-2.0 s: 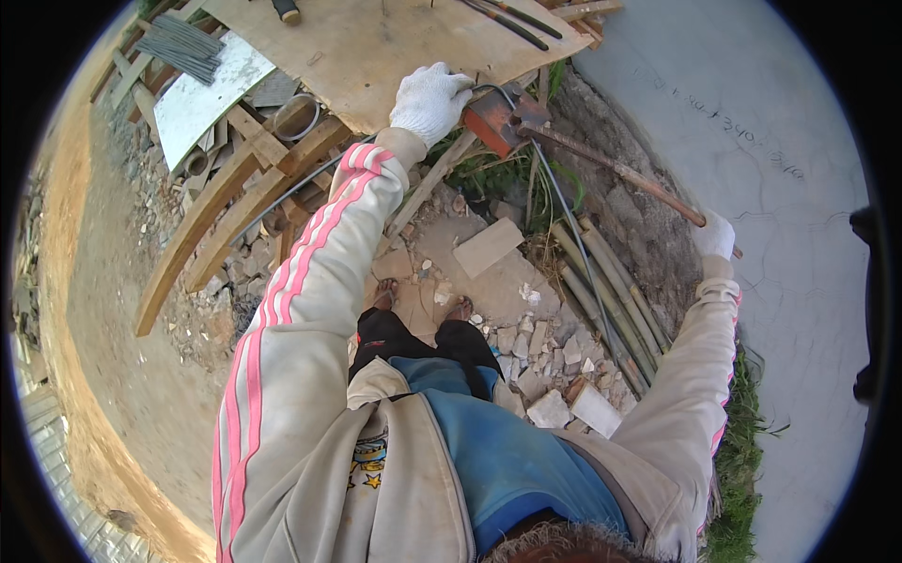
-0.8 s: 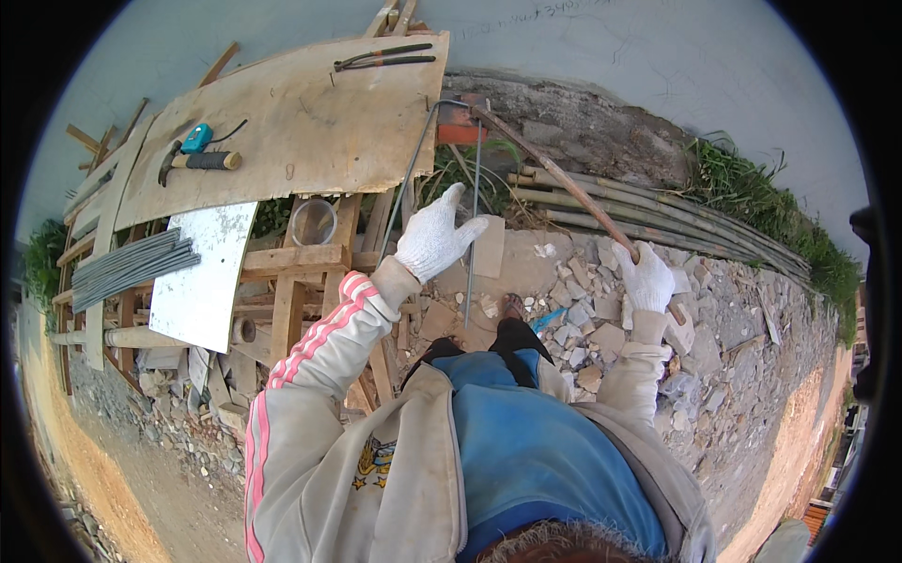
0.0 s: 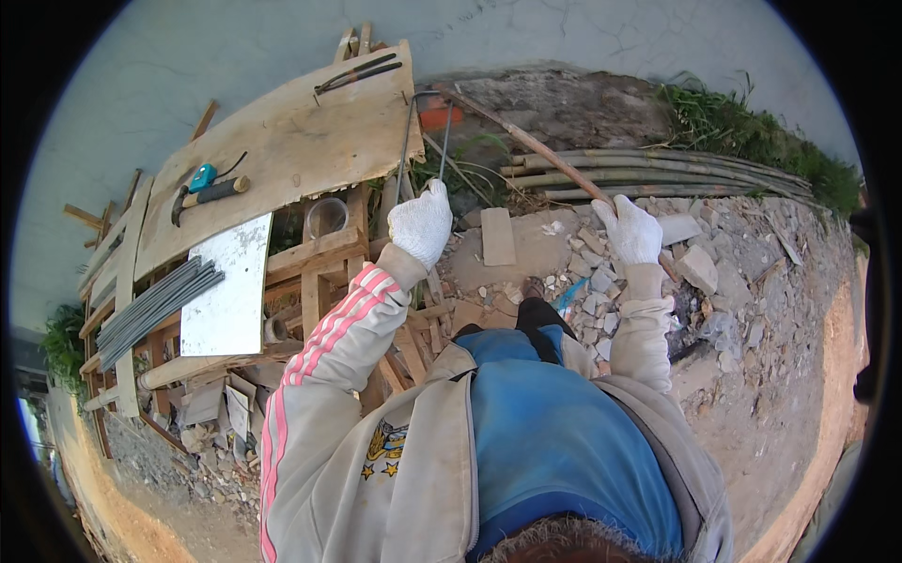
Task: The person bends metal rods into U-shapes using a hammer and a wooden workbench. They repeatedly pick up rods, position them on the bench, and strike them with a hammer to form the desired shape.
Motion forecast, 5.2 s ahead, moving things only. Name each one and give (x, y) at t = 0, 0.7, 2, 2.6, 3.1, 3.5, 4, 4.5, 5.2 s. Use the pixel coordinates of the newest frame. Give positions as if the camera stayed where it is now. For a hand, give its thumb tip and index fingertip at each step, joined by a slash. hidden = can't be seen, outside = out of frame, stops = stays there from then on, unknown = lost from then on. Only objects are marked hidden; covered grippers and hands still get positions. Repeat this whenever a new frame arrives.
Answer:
rusty rebar bending bar: (552, 158) (540, 129) (440, 56) (405, 71) (409, 81) (406, 73) (406, 75) (505, 109) (504, 111)
bent steel rod: (426, 134) (433, 133) (406, 112) (383, 121) (374, 124) (388, 101) (381, 148) (392, 160) (386, 166)
left hand: (437, 200)/(432, 196) (464, 196)/(446, 190) (451, 117)/(442, 126) (377, 123)/(354, 130) (395, 134)/(371, 129) (452, 144)/(435, 137) (357, 114)/(323, 120) (339, 119)/(309, 127) (324, 122)/(294, 130)
right hand: (596, 205)/(617, 217) (599, 197)/(618, 203) (505, 98)/(507, 102) (470, 113)/(478, 117) (465, 116)/(474, 121) (466, 115)/(472, 119) (468, 110)/(476, 116) (562, 104)/(573, 100) (551, 77)/(556, 68)

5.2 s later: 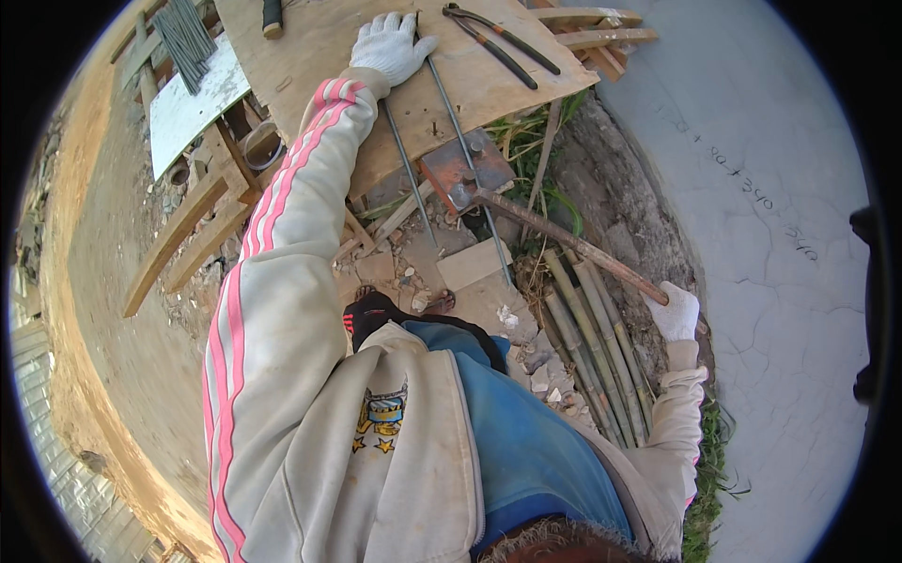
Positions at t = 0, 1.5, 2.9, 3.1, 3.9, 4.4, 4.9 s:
rusty rebar bending bar: (575, 242) (580, 244) (532, 314) (496, 324) (491, 311) (476, 327) (465, 322)
bent steel rod: (430, 134) (437, 142) (467, 123) (471, 126) (468, 125) (481, 130) (475, 124)
left hand: (433, 39)/(409, 15) (440, 40)/(416, 10) (476, 64)/(452, 30) (478, 68)/(456, 32) (473, 78)/(455, 33) (482, 80)/(466, 34) (482, 82)/(466, 35)
right hand: (644, 295)/(660, 299) (647, 299)/(655, 300) (495, 423)/(501, 434) (440, 418)/(453, 433) (444, 420)/(452, 436) (416, 417)/(424, 435) (395, 418)/(400, 440)

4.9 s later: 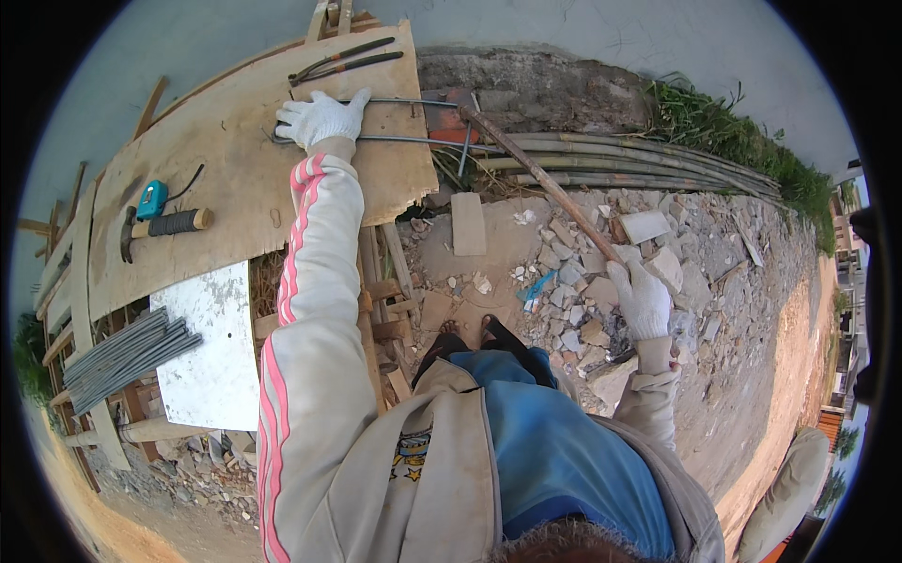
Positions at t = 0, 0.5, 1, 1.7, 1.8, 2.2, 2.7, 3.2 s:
rusty rebar bending bar: (550, 183) (543, 186) (548, 185) (471, 130) (468, 126) (510, 85) (486, 101) (481, 84)
bent steel rod: (390, 120) (390, 121) (389, 125) (371, 137) (371, 137) (391, 103) (382, 139) (376, 136)
left hand: (363, 94)/(310, 93) (363, 95)/(308, 96) (350, 96)/(309, 101) (354, 114)/(342, 109) (353, 113)/(339, 110) (354, 94)/(344, 90) (352, 172)/(343, 161) (475, 145)/(457, 144)
right hand: (610, 267)/(625, 280) (604, 269)/(619, 283) (602, 266)/(620, 272) (459, 173)/(450, 180) (455, 169)/(446, 176) (488, 120)/(479, 118) (487, 140)/(478, 130) (476, 119)/(478, 128)

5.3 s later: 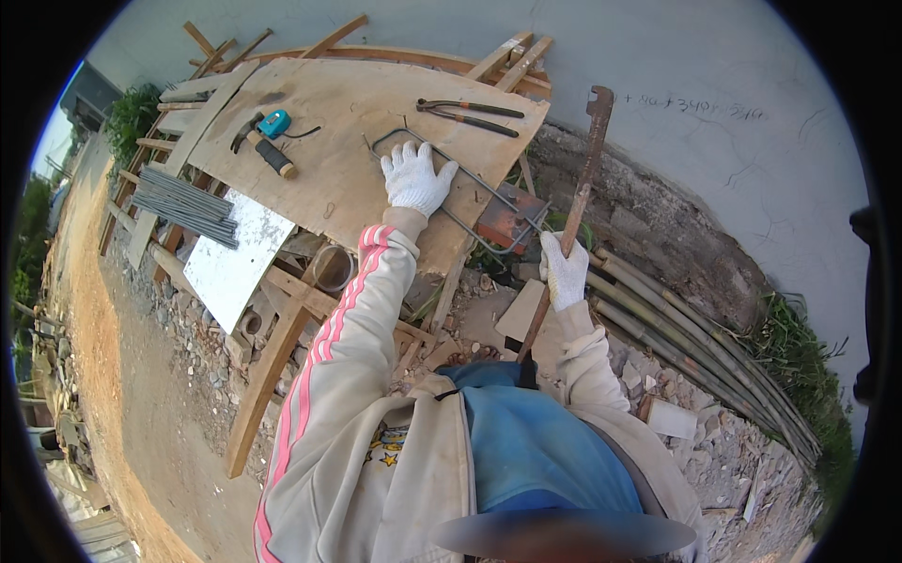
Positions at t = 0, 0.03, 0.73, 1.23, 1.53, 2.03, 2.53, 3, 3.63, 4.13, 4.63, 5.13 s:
rusty rebar bending bar: (578, 208) (576, 206) (616, 257) (621, 263) (612, 248) (613, 222) (612, 224) (613, 231) (602, 293) (583, 329) (592, 344) (572, 351)
bent steel rod: (462, 191) (464, 191) (472, 197) (465, 200) (461, 200) (458, 199) (457, 199) (451, 202) (465, 192) (475, 190) (472, 185) (477, 180)
left hand: (454, 166)/(426, 146) (452, 164)/(424, 144) (471, 169)/(423, 141) (465, 168)/(416, 137) (461, 168)/(413, 137) (461, 167)/(412, 136) (460, 168)/(412, 137) (459, 168)/(412, 136) (474, 163)/(424, 132) (482, 163)/(431, 131) stops
right hand: (545, 233)/(547, 243) (544, 233)/(548, 242) (609, 289)/(606, 291) (642, 289)/(651, 292) (637, 259)/(647, 261) (630, 227)/(639, 222) (627, 230)/(640, 225) (624, 238)/(633, 234) (607, 313)/(621, 324) (587, 363)/(599, 367) (626, 472)/(626, 465) (576, 489)/(578, 491)

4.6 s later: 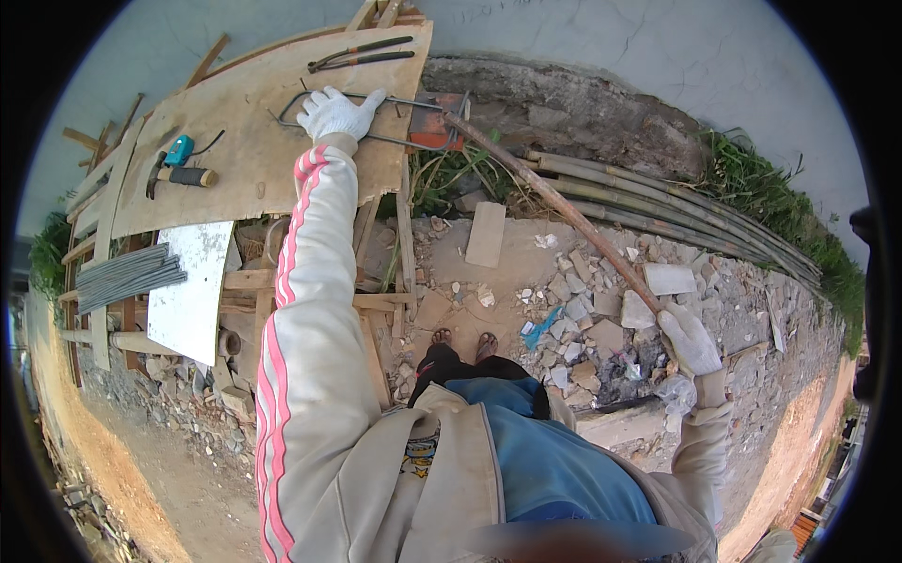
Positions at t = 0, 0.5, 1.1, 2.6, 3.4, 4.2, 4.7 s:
rusty rebar bending bar: (567, 210) (552, 221) (545, 240) (434, 270) (454, 259) (457, 247) (450, 246)
left hand: (382, 95)/(324, 89) (386, 92)/(328, 85) (397, 91)/(339, 82) (389, 120)/(363, 94) (385, 118)/(361, 92) (352, 99)/(316, 80) (353, 100)/(317, 80)
right hand: (662, 315)/(657, 311) (625, 350)/(626, 355) (601, 385)/(608, 392) (390, 396)/(390, 413) (411, 382)/(419, 400) (411, 388)/(419, 405) (387, 395)/(395, 416)

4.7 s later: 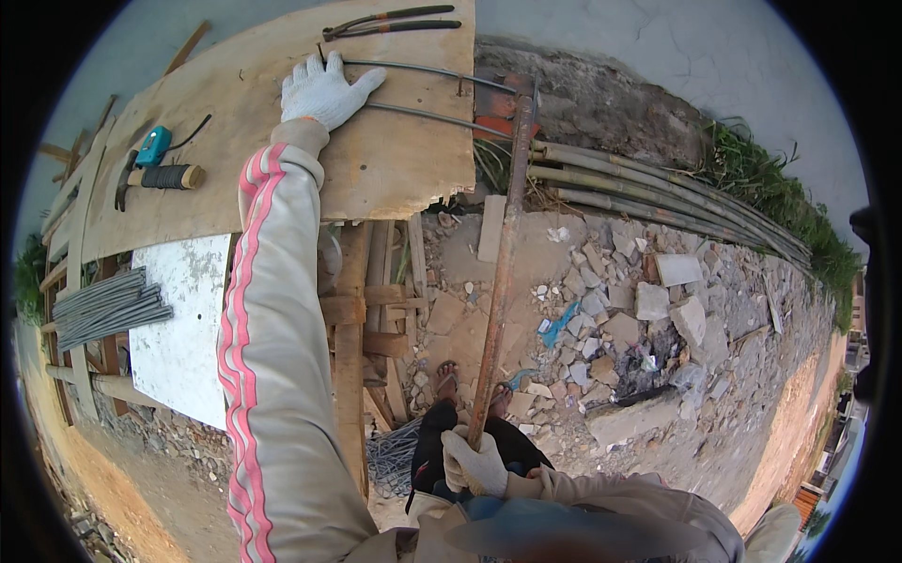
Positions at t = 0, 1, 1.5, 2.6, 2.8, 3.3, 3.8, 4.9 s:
rusty rebar bending bar: (506, 253) (501, 267) (460, 265) (534, 144) (632, 122) (528, 91) (530, 71) outside
bent steel rod: (420, 93) (422, 92) (425, 92) (412, 92) (415, 87) (421, 92) (432, 112) (450, 89)
left hand: (380, 75)/(329, 52) (388, 79)/(337, 55) (393, 78)/(342, 54) (366, 64)/(342, 51) (477, 129)/(456, 98) (509, 149)/(482, 123) (531, 139)/(503, 124) (514, 69)/(496, 62)
right hand: (444, 433)/(456, 454) (408, 446)/(420, 470) (336, 427)/(335, 450) (437, 422)/(450, 426) (557, 263)/(555, 258) (510, 95)/(513, 103) (516, 75)/(513, 87) (540, 25)/(536, 21)

